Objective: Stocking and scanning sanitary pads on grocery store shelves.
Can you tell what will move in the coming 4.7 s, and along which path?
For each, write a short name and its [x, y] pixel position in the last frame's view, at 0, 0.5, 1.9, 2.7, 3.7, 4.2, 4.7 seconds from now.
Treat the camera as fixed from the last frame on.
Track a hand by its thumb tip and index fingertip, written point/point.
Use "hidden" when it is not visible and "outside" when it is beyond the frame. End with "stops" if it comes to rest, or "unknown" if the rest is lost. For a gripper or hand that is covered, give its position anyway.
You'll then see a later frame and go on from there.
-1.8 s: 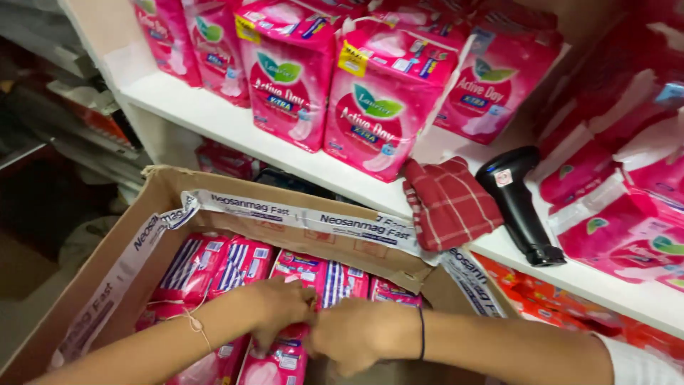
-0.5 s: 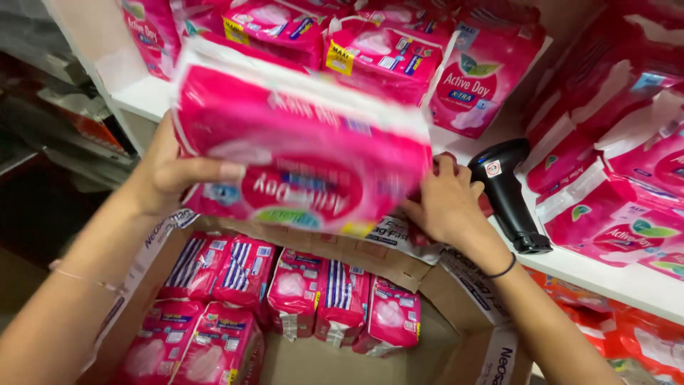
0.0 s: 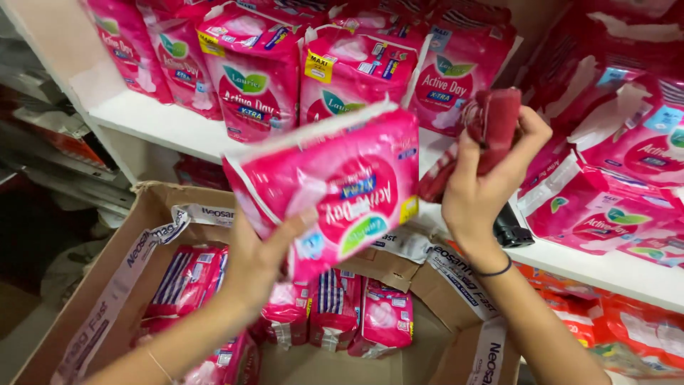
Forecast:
pink sanitary pad pack: [329, 192] [335, 198] [343, 237] [357, 245] [318, 253] [335, 230] [328, 223]
dark red checked cloth: [481, 139] [343, 218] [375, 206] [346, 215] [363, 236] [375, 201] [381, 204]
left hand: [307, 217]/[286, 175] [319, 260]/[316, 224] [356, 300]/[321, 211] [347, 302]/[314, 209] [335, 277]/[305, 209] [331, 265]/[308, 194] [318, 262]/[301, 189]
right hand: [455, 137]/[492, 115] [323, 285]/[306, 221] [362, 223]/[351, 176] [332, 241]/[315, 187] [406, 282]/[355, 206] [366, 209]/[356, 171] [367, 219]/[363, 177]

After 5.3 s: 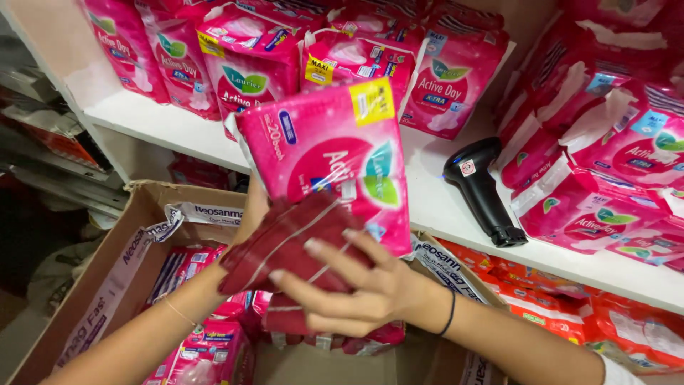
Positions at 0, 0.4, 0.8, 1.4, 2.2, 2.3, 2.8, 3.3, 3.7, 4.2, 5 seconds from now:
pink sanitary pad pack: [326, 166] [287, 167] [313, 254] [319, 242] [310, 191] [317, 197] [319, 195] [332, 221] [324, 261] [325, 244] [313, 207]
dark red checked cloth: [299, 251] [388, 194] [409, 238] [415, 192] [328, 271] [305, 298] [428, 243] [430, 221] [414, 220] [411, 210] [352, 272]
left hand: [318, 226]/[285, 150] [263, 196]/[277, 152] [280, 203]/[314, 207] [295, 205]/[334, 216] [261, 196]/[320, 200] [262, 194]/[319, 195] [260, 189]/[333, 189] [275, 203]/[326, 217] [326, 259]/[319, 167] [317, 255]/[309, 160] [273, 257]/[307, 185]
right hand: [300, 309]/[309, 295] [367, 238]/[387, 216] [377, 291]/[404, 234] [393, 200]/[386, 142] [287, 359]/[256, 307] [274, 358]/[236, 342] [388, 281]/[398, 200] [422, 229]/[400, 154] [407, 210]/[367, 166] [406, 216]/[374, 146] [328, 356]/[324, 276]

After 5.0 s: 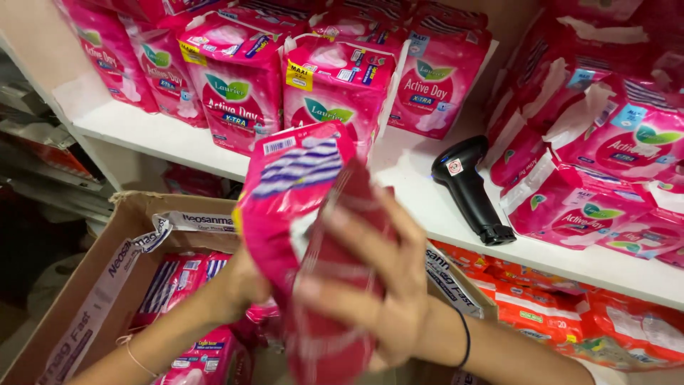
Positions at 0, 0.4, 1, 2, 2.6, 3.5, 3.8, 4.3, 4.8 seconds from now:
pink sanitary pad pack: [299, 214] [299, 262] [284, 248] [294, 275] [281, 230] [340, 228] [334, 253] [367, 233] [323, 245]
dark red checked cloth: [337, 278] [408, 224] [398, 221] [357, 247] [376, 321] [424, 190] [440, 209] [430, 282] [322, 283]
left hand: [259, 266]/[293, 192] [254, 313]/[300, 278] [229, 276]/[268, 259] [250, 301]/[274, 287] [256, 295]/[277, 283] [283, 197]/[303, 189] [335, 287]/[302, 180] [337, 305]/[310, 177] [310, 269]/[309, 199]
right hand: [315, 364]/[308, 284] [397, 245]/[389, 162] [371, 272]/[369, 191] [347, 316]/[320, 251] [323, 284]/[315, 282] [410, 186]/[414, 164] [412, 215]/[393, 175] [415, 221]/[387, 189] [313, 342]/[281, 292]

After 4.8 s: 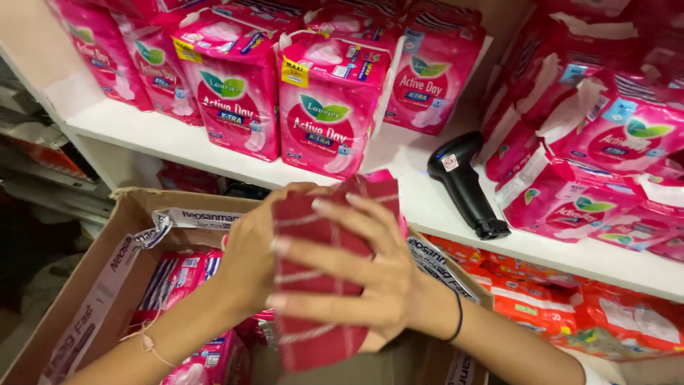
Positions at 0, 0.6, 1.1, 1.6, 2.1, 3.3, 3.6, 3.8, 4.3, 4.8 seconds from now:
pink sanitary pad pack: [326, 241] [274, 181] [198, 134] [144, 136] [79, 134] [276, 194] [268, 194] [253, 182] [213, 186] [224, 192]
dark red checked cloth: [329, 273] [395, 189] [427, 193] stops
black barcode scanner: [466, 185] [466, 185] [463, 165] [467, 140] [375, 236] [405, 221] [401, 214] [389, 213] [338, 267] [360, 231]
left hand: [313, 264]/[312, 195] [269, 203]/[241, 125] [113, 118]/[173, 102] [110, 122]/[155, 94] [166, 149]/[149, 96] [280, 240]/[285, 151] [264, 232]/[263, 144] [231, 222]/[219, 130] [185, 187]/[175, 136] [188, 185]/[185, 137]
right hand: [317, 333]/[287, 284] [397, 168]/[415, 143] [439, 183]/[483, 145] [442, 159]/[500, 120] [370, 237]/[405, 178] [364, 230]/[386, 188] [364, 220]/[379, 190] [375, 226]/[388, 205] [352, 284]/[342, 250] [362, 268]/[365, 239]

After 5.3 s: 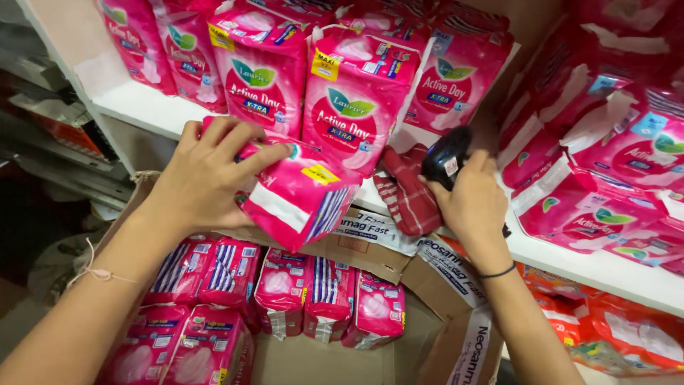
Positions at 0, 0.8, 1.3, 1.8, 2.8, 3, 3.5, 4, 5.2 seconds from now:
pink sanitary pad pack: [291, 187] [377, 229] [365, 232] [382, 258] [493, 78] [479, 80] [459, 93] [449, 85] [457, 104]
black barcode scanner: [454, 166] [496, 187] stops
left hand: [274, 213]/[280, 143] [341, 246]/[335, 188] [369, 248]/[406, 255] [369, 266]/[336, 179] [424, 212]/[424, 162] [423, 212]/[422, 163] [423, 213]/[421, 167] [420, 212]/[419, 167] [357, 331]/[370, 324]
right hand: [429, 175]/[477, 158] [392, 250]/[400, 180] [435, 245]/[411, 168] [407, 230]/[408, 199] [485, 117]/[505, 92] [472, 127]/[486, 99] [469, 100]/[543, 45] [413, 127]/[438, 32] [393, 306]/[400, 281]

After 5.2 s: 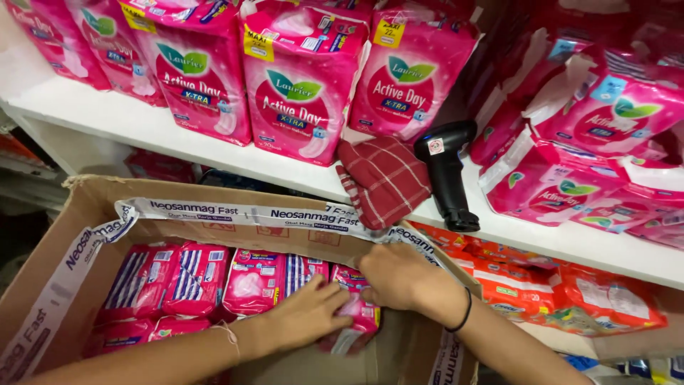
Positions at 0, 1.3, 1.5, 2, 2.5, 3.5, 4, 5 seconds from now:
pink sanitary pad pack: [353, 310] [324, 243] [282, 245] [272, 230] [271, 270] [275, 251] [258, 216] [171, 216]
dark red checked cloth: [383, 180] [383, 180] [390, 198] [375, 174] [225, 227] [276, 199] [260, 255] [207, 315]
left hand: [330, 326]/[344, 317] [262, 252]/[239, 163] [252, 238]/[244, 181] [254, 223]/[237, 193] [244, 269]/[239, 248] [246, 228]/[237, 204] [245, 268]/[253, 205] [146, 272]/[180, 222]
right hand: [363, 299]/[369, 271] [384, 221]/[385, 164] [374, 199]/[381, 150] [390, 185]/[393, 136] [262, 286]/[198, 253] [305, 245]/[272, 201] [289, 300]/[281, 245] [259, 323]/[230, 313]

